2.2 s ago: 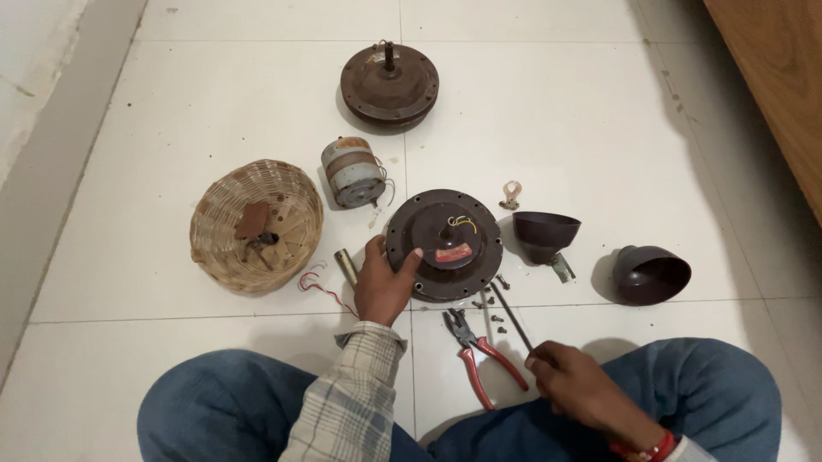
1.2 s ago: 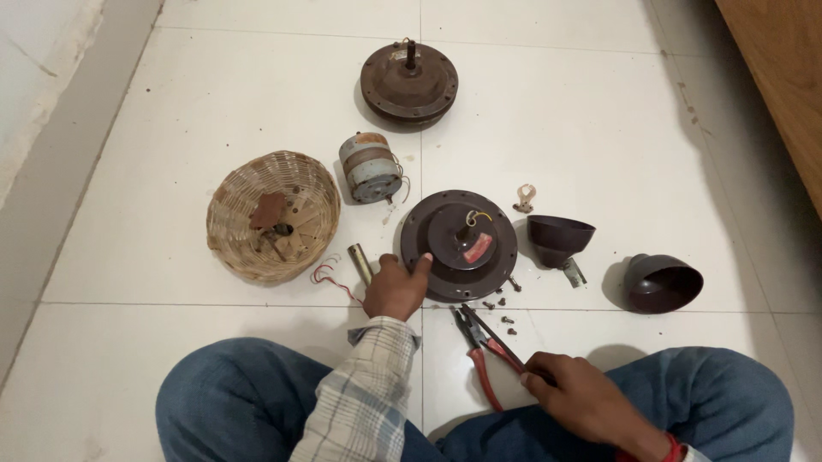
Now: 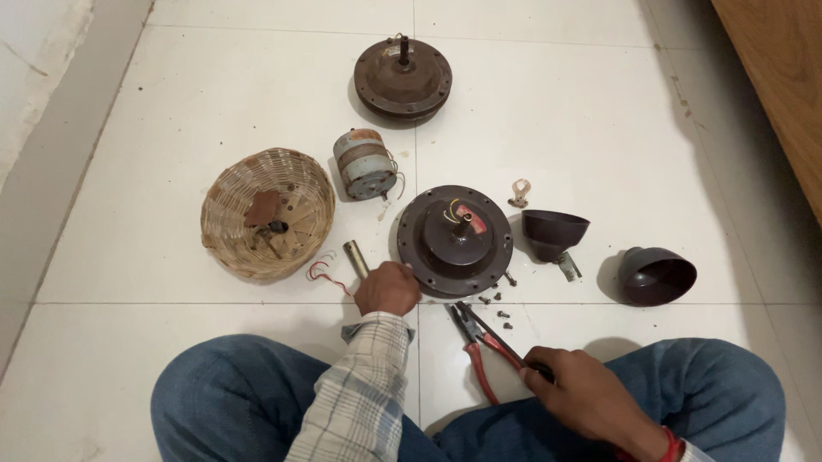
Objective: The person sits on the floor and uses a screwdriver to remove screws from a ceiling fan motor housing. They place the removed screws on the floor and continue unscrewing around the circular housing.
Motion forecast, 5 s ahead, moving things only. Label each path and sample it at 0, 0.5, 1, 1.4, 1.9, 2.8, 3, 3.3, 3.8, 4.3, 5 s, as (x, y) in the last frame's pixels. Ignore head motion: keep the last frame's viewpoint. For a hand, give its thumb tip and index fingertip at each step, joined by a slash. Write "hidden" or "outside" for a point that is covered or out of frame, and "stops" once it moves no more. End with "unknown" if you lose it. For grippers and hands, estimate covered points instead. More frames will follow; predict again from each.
long metal screwdriver with loop handle: (505, 346) (502, 347) (494, 348) (486, 343) (481, 345) (459, 340) (472, 337) (488, 332) (528, 315) (534, 292) (539, 308)
left hand: (411, 267)/(405, 277) (411, 265)/(404, 279) (409, 254)/(400, 272) (414, 265)/(404, 281) (416, 276)/(405, 285) (428, 280)/(421, 265) (437, 276)/(430, 267) (452, 278)/(438, 273) (453, 284)/(445, 276) (464, 290)/(435, 275) (459, 284)/(431, 270)
right hand: (525, 372)/(526, 372) (521, 372)/(522, 371) (509, 370)/(512, 374) (501, 365)/(505, 368) (495, 369)/(499, 371) (466, 361)/(469, 360) (481, 361)/(478, 357) (495, 355)/(497, 358) (534, 334)/(540, 343) (537, 302)/(564, 325) (552, 321)/(561, 332)

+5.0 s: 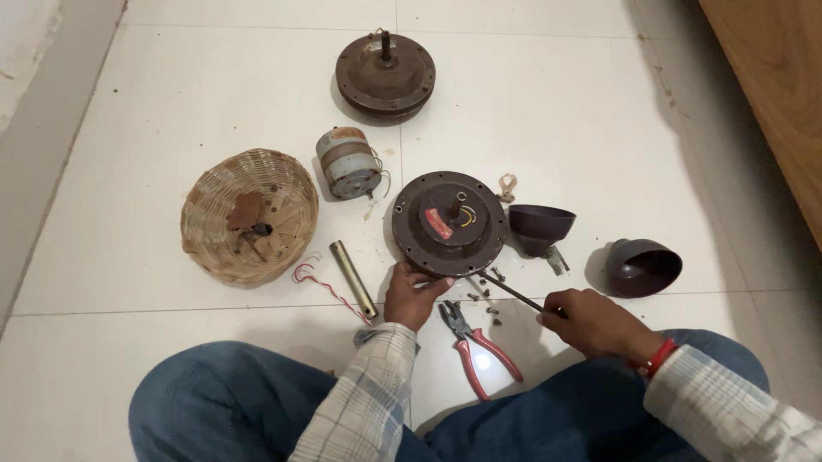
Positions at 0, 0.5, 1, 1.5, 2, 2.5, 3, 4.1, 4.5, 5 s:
long metal screwdriver with loop handle: (529, 302) (522, 314) (511, 298) (497, 282) (495, 280) (525, 297) (519, 296) (516, 288) (510, 300) (499, 311)
right hand: (543, 315)/(552, 325) (534, 335)/(542, 326) (542, 318)/(511, 290) (537, 284)/(511, 284) (536, 286)/(517, 286) (552, 327)/(529, 291) (548, 326)/(518, 286) (545, 316)/(516, 279) (531, 340)/(518, 292) (494, 329)/(509, 297)

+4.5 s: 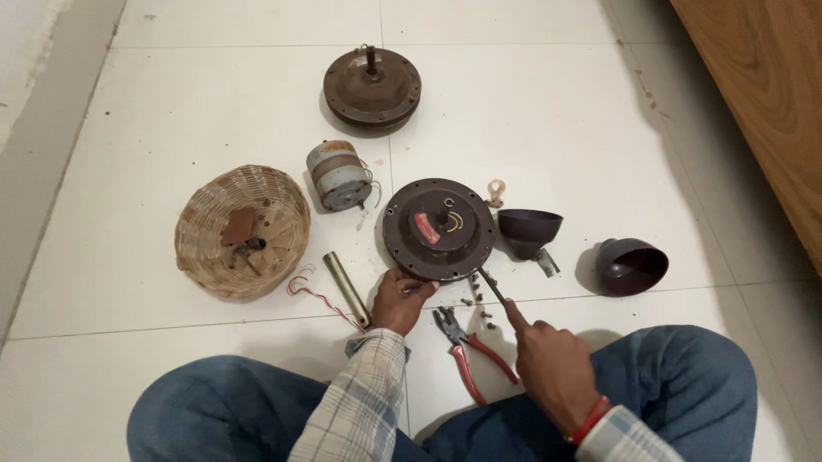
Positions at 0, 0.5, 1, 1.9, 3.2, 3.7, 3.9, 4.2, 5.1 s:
dark brown fan motor housing with red label: (438, 230) (437, 227) (438, 228) (436, 235) (432, 240) (431, 239) (430, 240) stops
long metal screwdriver with loop handle: (505, 304) (494, 315) (500, 302) (500, 319) (509, 304) (506, 273) (491, 267) (498, 265) (496, 297)
left hand: (435, 285)/(412, 276) (440, 280)/(419, 275) (469, 199)/(429, 170) (446, 207)/(447, 195) (444, 214)/(433, 208) (444, 212)/(439, 197) (443, 214)/(438, 198) (441, 212)/(436, 197) (432, 217)/(428, 196)
right hand: (527, 342)/(512, 296) (491, 334)/(504, 301) (500, 325)/(500, 312) (507, 346)/(504, 328) (516, 323)/(512, 304) (531, 287)/(531, 293) (520, 270)/(520, 276) (522, 257)/(519, 267) (506, 319)/(496, 302)

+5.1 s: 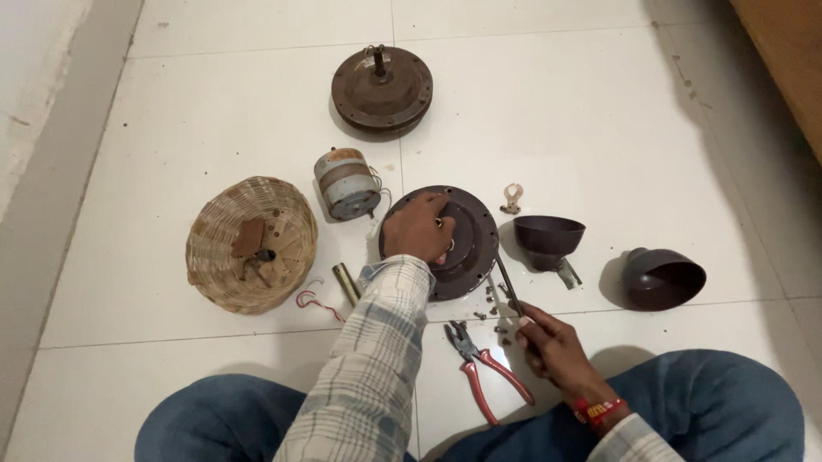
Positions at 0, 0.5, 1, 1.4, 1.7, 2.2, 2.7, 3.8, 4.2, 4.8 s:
long metal screwdriver with loop handle: (515, 302) (511, 304) (520, 304) (517, 305) (523, 292) (528, 281) (515, 282) stops
left hand: (447, 219)/(444, 198) (429, 224)/(434, 200) (432, 228)/(436, 205) (433, 224)/(433, 204) (431, 221)/(428, 201) (421, 242)/(401, 214) (407, 229)/(383, 236) (451, 239)/(384, 234) (455, 238)/(387, 231) (454, 238)/(399, 240)
right hand: (526, 324)/(516, 305) (512, 320)/(511, 295) (530, 316)/(515, 318) (519, 312)/(508, 322) (504, 308)/(498, 312) (526, 291)/(531, 283) (454, 228)/(481, 246) (452, 239)/(491, 253) (457, 239)/(493, 257) (459, 240)/(489, 259)

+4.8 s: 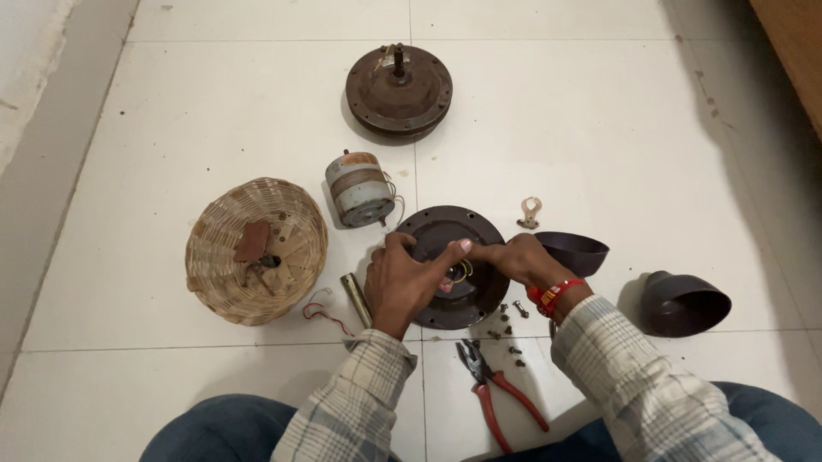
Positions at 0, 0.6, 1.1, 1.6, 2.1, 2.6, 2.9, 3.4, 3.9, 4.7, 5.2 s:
left hand: (465, 249)/(405, 247) (465, 247)/(398, 225) (464, 251)/(391, 237) (467, 249)/(397, 235) (467, 250)/(408, 235) (465, 248)/(399, 233) (475, 257)/(409, 236) (467, 260)/(403, 232) stops
right hand: (468, 249)/(496, 269) (462, 249)/(509, 224) (463, 250)/(511, 230) (466, 249)/(508, 241) (468, 249)/(516, 240) (463, 247)/(508, 238) (471, 243)/(503, 242) (470, 248)/(508, 239) (470, 246)/(507, 242) (468, 248)/(500, 259) (468, 248)/(509, 239)

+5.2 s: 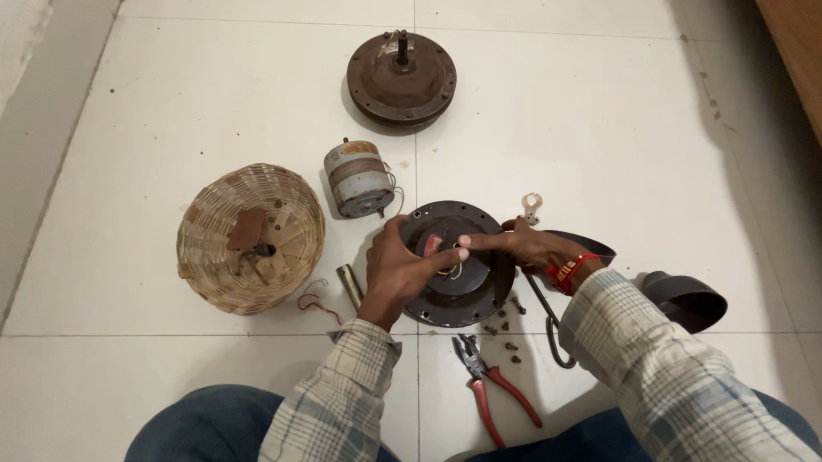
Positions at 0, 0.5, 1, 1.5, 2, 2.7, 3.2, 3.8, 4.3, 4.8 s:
dark brown fan motor housing with red label: (452, 263) (451, 263) (449, 259) (449, 258) (449, 259) (446, 255) (444, 255) (438, 249) stops
long metal screwdriver with loop handle: (546, 305) (546, 305) (538, 292) (538, 309) (555, 355) (516, 372) (494, 370) (501, 356) (510, 340) (515, 328)
left hand: (464, 257)/(405, 221) (463, 254)/(410, 219) (446, 252)/(419, 221) (459, 253)/(456, 223) (456, 244)/(458, 228) (457, 240)/(448, 227) (455, 241)/(452, 227) (449, 234)/(441, 226) (446, 231)/(439, 219) (445, 232)/(440, 218)
right hand: (465, 243)/(506, 235) (476, 242)/(524, 227) (536, 321)/(546, 301) (537, 318)/(542, 314) (573, 386)/(572, 378) (526, 393)/(532, 391) (513, 391)/(515, 396) (516, 381)/(516, 379) (523, 356)/(520, 357) (523, 334)/(531, 339)

